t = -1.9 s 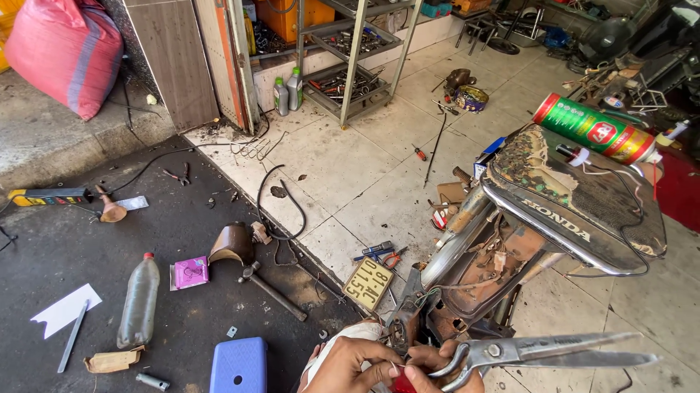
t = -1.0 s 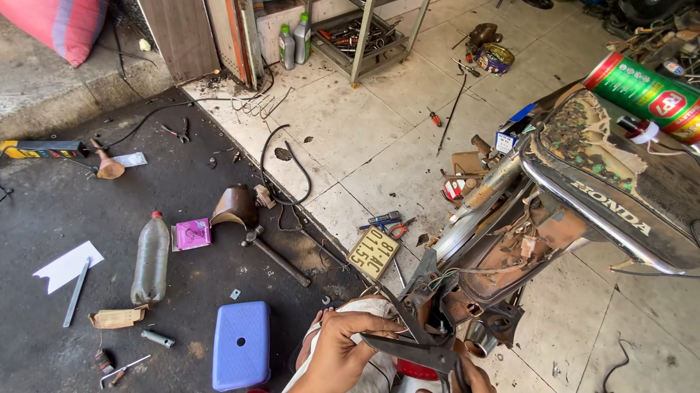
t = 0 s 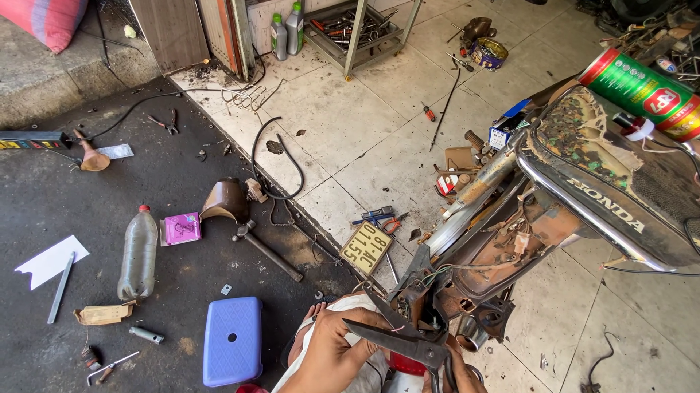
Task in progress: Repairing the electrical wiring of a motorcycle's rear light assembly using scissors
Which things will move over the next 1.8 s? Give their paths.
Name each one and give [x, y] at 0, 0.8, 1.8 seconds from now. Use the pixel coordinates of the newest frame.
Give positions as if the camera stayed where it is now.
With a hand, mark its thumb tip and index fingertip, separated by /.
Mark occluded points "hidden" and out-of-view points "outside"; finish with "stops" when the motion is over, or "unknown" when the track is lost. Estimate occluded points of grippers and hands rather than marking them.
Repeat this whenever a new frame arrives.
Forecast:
right hand: [432, 371]/[447, 340] [430, 386]/[447, 335] [420, 391]/[448, 334]

